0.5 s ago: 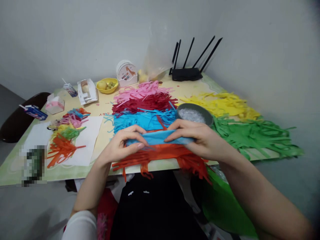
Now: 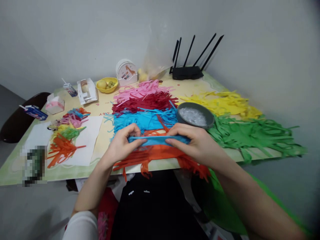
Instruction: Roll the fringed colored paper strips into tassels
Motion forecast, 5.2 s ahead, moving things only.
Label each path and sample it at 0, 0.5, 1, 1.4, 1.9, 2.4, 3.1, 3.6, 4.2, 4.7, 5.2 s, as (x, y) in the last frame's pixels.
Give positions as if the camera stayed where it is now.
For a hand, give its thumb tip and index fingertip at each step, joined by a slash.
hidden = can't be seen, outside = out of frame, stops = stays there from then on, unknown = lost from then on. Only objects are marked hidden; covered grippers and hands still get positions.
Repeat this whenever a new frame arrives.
blue fringed paper sheet: (156, 140) (155, 139) (153, 139) (154, 140) (153, 140) (154, 140) (155, 144) (158, 148) (156, 138) (144, 138) (144, 141)
left hand: (147, 140)/(138, 140) (140, 140)/(144, 142) (144, 140)/(143, 138) (144, 140)/(145, 140) (142, 141)/(142, 144) (145, 141)/(146, 141) (148, 145)/(152, 143) (148, 146)/(155, 146) (154, 134)/(156, 132) (133, 120)/(134, 122) (141, 125)/(140, 127)
right hand: (167, 139)/(165, 139) (169, 140)/(166, 142) (165, 139)/(161, 135) (166, 140)/(162, 139) (165, 140)/(162, 143) (166, 140)/(163, 140) (166, 146)/(157, 150) (156, 150)/(154, 152) (154, 136)/(151, 134) (189, 117)/(189, 119) (191, 122)/(191, 124)

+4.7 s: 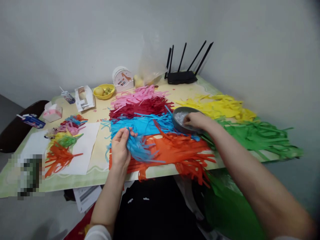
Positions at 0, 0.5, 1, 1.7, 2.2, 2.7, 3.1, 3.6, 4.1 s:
blue fringed paper sheet: (138, 147) (139, 149) (145, 156) (143, 157) (144, 163) (142, 161) (141, 161) (34, 178) (61, 170)
small clear plastic tube: hidden hidden (168, 131) (148, 144) (142, 148) (143, 147) (138, 147) hidden hidden
left hand: (128, 128)/(129, 129) (136, 133)/(135, 134) (149, 141)/(149, 140) (146, 146)/(145, 146) (141, 150)/(141, 148) (142, 150)/(139, 150) (134, 152)/(131, 156) (63, 169)/(68, 164) (139, 112)/(143, 111)
right hand: (185, 122)/(185, 123) (188, 127)/(188, 128) (170, 130)/(168, 128) (148, 143)/(146, 143) (142, 147)/(141, 147) (142, 145)/(143, 148) (140, 142)/(140, 144) (147, 139)/(144, 139) (148, 113)/(148, 112)

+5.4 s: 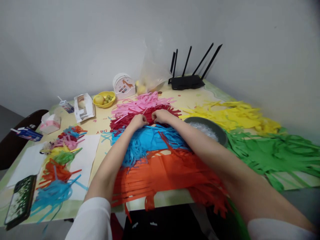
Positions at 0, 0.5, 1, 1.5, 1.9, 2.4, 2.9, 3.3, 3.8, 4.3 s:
dark red fringed paper sheet: (149, 116) (148, 117) (147, 117) (145, 113) (140, 114) (144, 117) (144, 116) (141, 117) (140, 116) (127, 106)
left hand: (146, 123)/(146, 123) (143, 122)/(144, 124) (142, 121)/(144, 122) (136, 113)/(137, 112) (131, 112)/(133, 113) (143, 120)/(141, 117) (140, 121)/(139, 120) (139, 119)/(136, 117) (139, 119)/(137, 116) (113, 97)/(114, 100)
right hand: (152, 121)/(154, 119) (152, 121)/(154, 119) (151, 121)/(152, 119) (143, 120)/(144, 118) (142, 123)/(143, 119) (148, 124)/(147, 119) (144, 127)/(143, 125) (142, 127)/(144, 121) (144, 122)/(144, 118) (142, 126)/(144, 122)

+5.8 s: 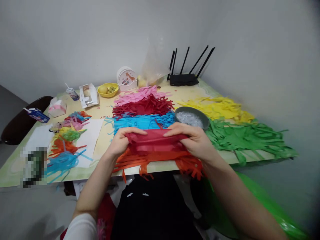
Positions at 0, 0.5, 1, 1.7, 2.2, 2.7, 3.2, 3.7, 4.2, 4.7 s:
left hand: (138, 137)/(144, 136) (143, 144)/(143, 147) (146, 141)/(144, 140) (138, 143)/(145, 146) (149, 144)/(147, 133) (151, 144)/(151, 147) (144, 139)/(149, 139) (146, 141)/(142, 147) (149, 141)/(147, 142) (144, 138)/(146, 140)
right hand: (181, 141)/(165, 138) (171, 139)/(166, 142) (166, 138)/(163, 139) (177, 141)/(169, 146) (168, 141)/(168, 139) (164, 143)/(161, 141) (168, 140)/(162, 139) (170, 143)/(165, 147) (166, 141)/(166, 141) (168, 140)/(161, 141)

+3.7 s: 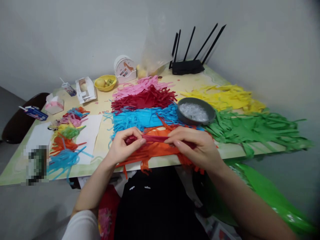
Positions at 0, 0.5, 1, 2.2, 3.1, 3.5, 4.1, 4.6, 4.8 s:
dark red fringed paper sheet: (155, 139) (156, 138) (155, 136) (157, 151) (145, 137) (152, 152) (151, 148) (147, 154) (147, 155)
left hand: (146, 139)/(141, 145) (149, 138)/(146, 139) (143, 135)/(145, 138) (151, 150)/(158, 146) (135, 128)/(140, 129) (146, 131)/(150, 134) (150, 138)/(152, 138) (146, 144)/(149, 144) (147, 144)/(149, 144)
right hand: (172, 140)/(166, 145) (167, 137)/(167, 138) (170, 137)/(162, 139) (157, 151)/(159, 160) (179, 114)/(174, 113) (187, 111)/(184, 111) (153, 141)/(151, 139) (148, 144)/(149, 143) (149, 143)/(150, 143)

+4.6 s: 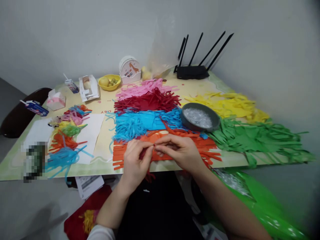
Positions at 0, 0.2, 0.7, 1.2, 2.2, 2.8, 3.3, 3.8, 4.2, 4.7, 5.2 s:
dark red fringed paper sheet: (151, 157) (151, 158) (150, 159) (150, 160) (144, 158) (52, 169) (57, 164) stops
small clear plastic tube: (154, 145) (154, 145) (153, 144) (152, 143) (145, 141) hidden hidden hidden hidden hidden hidden
left hand: (152, 148)/(154, 148) (152, 148)/(154, 148) (149, 145)/(151, 145) (148, 146)/(151, 146) (142, 146)/(138, 149) (75, 158)/(79, 157) (113, 111)/(116, 109) (142, 96)/(141, 93) (139, 95)/(139, 95) (144, 94)/(142, 94) (144, 93)/(142, 92)
right hand: (154, 148)/(154, 146) (155, 146)/(155, 146) (153, 145)/(152, 144) (152, 143)/(152, 143) (148, 138)/(148, 141) (143, 144)/(141, 142) (152, 91)/(149, 92) (152, 92)/(154, 89) (145, 95)/(146, 93) (147, 94)/(148, 91) (147, 93)/(148, 91)

